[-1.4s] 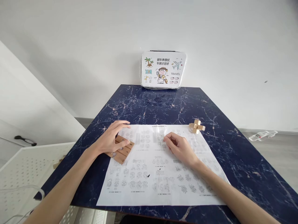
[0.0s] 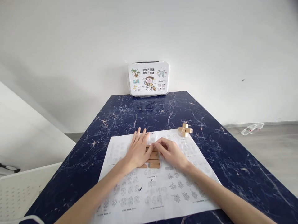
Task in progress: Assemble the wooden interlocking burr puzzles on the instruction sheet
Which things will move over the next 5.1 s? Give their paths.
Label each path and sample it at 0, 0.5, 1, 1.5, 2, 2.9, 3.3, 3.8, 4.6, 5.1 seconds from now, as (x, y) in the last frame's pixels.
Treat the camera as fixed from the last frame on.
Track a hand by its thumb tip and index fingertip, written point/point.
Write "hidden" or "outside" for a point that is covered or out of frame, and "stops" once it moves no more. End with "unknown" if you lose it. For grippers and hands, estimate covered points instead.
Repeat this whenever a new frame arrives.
flat wooden puzzle slat with closed slot: (149, 148) (147, 148) (146, 147) (146, 147) (144, 144) (144, 137) (145, 142) (143, 138) (151, 143) (151, 145)
notched wooden puzzle slat marked 1: (149, 164) (147, 164) (147, 164) (147, 164) (149, 166) (149, 143) (150, 144) (150, 144) (148, 141) (149, 141)
notched wooden puzzle slat: (150, 156) (146, 154) (145, 154) (143, 156) stops
left hand: (153, 144)/(151, 132) (142, 150)/(141, 146) (142, 148)/(138, 150) (141, 146)/(139, 150) (138, 142)/(136, 146) (143, 145)/(146, 135) (143, 150)/(147, 137) (141, 146)/(143, 131) (146, 152)/(149, 139) (146, 150)/(148, 142)
right hand: (155, 142)/(159, 151) (154, 144)/(158, 152) (153, 147)/(155, 154) (151, 156)/(151, 159) (147, 170)/(151, 167) (153, 144)/(156, 154) (154, 144)/(158, 155) (152, 147)/(152, 154) (151, 147)/(151, 158) (150, 150)/(156, 161)

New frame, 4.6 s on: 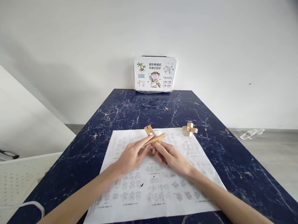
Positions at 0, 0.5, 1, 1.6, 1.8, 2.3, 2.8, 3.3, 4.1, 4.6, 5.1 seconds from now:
left hand: (150, 148)/(154, 135) (149, 146)/(151, 138) (150, 148)/(154, 140) (151, 146)/(153, 139) (151, 148)/(154, 140) (151, 148)/(154, 142) (149, 145)/(152, 141) (150, 147)/(154, 142) (153, 148)/(157, 143) (152, 146)/(152, 140) (151, 143)/(157, 147)
right hand: (156, 143)/(154, 155) (154, 146)/(159, 157) (155, 146)/(160, 158) (157, 143)/(160, 155) (158, 144)/(161, 154) (158, 144)/(163, 157) (156, 144)/(157, 158) (157, 143)/(159, 159) (160, 142)/(160, 158) (160, 141)/(156, 152) (157, 145)/(158, 156)

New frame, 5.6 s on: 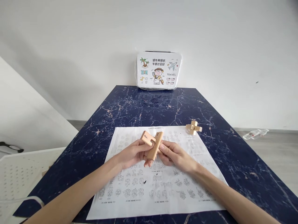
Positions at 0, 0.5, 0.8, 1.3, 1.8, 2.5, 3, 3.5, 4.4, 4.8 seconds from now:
flat wooden puzzle slat with closed slot: (156, 146) (155, 146) (156, 145) (158, 142) (146, 131) (147, 133) (148, 133) (151, 133) (152, 136) (157, 138)
notched wooden puzzle slat marked 1: (151, 141) (151, 141) (152, 140) (165, 147) (144, 131) (144, 131) (144, 130) (147, 133) (146, 135) (150, 137)
notched wooden puzzle slat: (155, 149) (155, 149) (155, 149) (155, 149) (154, 149) (157, 148) (162, 131) (161, 132) (161, 134) (156, 141)
left hand: (154, 144)/(159, 149) (154, 145)/(158, 148) (155, 143)/(159, 149) (156, 145)/(162, 137) (142, 126)/(147, 130) (144, 127)/(148, 131) (145, 129)/(147, 132) (149, 135)/(148, 131) (151, 138)/(150, 133) (154, 141)/(155, 134)
right hand: (159, 145)/(160, 157) (159, 145)/(157, 156) (160, 144)/(157, 154) (164, 145)/(174, 159) (162, 138)/(165, 146) (155, 150)/(161, 150) (166, 134)/(164, 133) (165, 138)/(162, 147) (164, 142)/(164, 154) (159, 146)/(159, 160)

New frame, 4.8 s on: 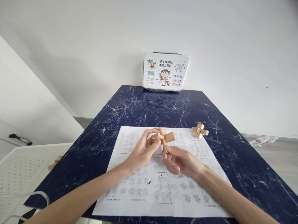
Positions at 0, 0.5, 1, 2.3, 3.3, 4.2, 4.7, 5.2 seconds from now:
flat wooden puzzle slat with closed slot: (164, 138) (164, 146) (164, 152) (187, 126) (191, 126) stops
notched wooden puzzle slat marked 1: (158, 137) (158, 145) (156, 149) (187, 126) (190, 127) stops
notched wooden puzzle slat: (163, 141) (161, 147) (161, 152) (187, 127) (191, 127) stops
left hand: (161, 141)/(162, 134) (158, 140)/(167, 131) (149, 135)/(166, 135) (149, 126)/(156, 134) (158, 138)/(152, 150) stops
right hand: (166, 147)/(165, 160) (161, 155)/(160, 169) (159, 160)/(160, 175) (183, 126)/(181, 133) (163, 146)/(166, 155) stops

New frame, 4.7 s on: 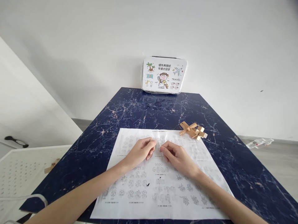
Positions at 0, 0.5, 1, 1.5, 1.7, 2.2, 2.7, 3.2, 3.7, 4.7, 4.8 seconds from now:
pale wooden block burr puzzle: (200, 133) (200, 133) (200, 133) (200, 133) (200, 133) (200, 133) (201, 129) (209, 125) (171, 147) (162, 140) (162, 141)
left hand: (157, 141)/(151, 152) (157, 141)/(151, 152) (157, 141)/(151, 152) (157, 140)/(151, 153) (157, 140)/(150, 152) (157, 140)/(150, 152) (157, 140)/(150, 152) (157, 140)/(150, 152) (162, 143)/(159, 151) (160, 141)/(159, 135) (163, 146)/(160, 133)
right hand: (161, 147)/(164, 156) (161, 147)/(165, 156) (161, 147)/(165, 156) (161, 147)/(165, 156) (166, 140)/(166, 150) (207, 122)/(204, 125) (200, 125)/(200, 124) (220, 120)/(216, 118) (177, 142)/(170, 136) (169, 143)/(167, 144) (169, 142)/(167, 145)

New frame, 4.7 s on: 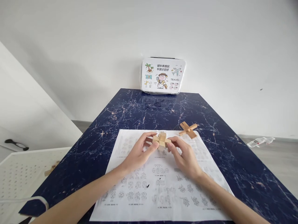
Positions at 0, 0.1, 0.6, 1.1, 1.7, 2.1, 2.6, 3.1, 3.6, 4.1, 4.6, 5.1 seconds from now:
pale wooden block burr puzzle: (162, 141) (161, 142) (160, 144) (160, 143) (160, 142) (159, 143) (159, 144) (160, 147) (158, 147) (160, 154) (170, 175) (169, 173)
left hand: (159, 142)/(158, 136) (162, 147)/(159, 134) (162, 147)/(163, 140) (157, 138)/(164, 147) (161, 146)/(162, 139) (164, 153)/(162, 136) (166, 153)/(161, 139) (167, 157)/(162, 141) (164, 154)/(159, 144) (166, 166)/(166, 147) (171, 201)/(181, 164) (168, 201)/(179, 160)
right hand: (169, 143)/(166, 145) (168, 143)/(166, 146) (165, 147)/(167, 156) (169, 146)/(168, 151) (166, 148)/(166, 151) (166, 149)/(167, 153) (166, 149)/(168, 155) (164, 152)/(163, 157) (161, 153)/(163, 158) (164, 161)/(164, 170) (177, 181)/(174, 194) (177, 182)/(173, 196)

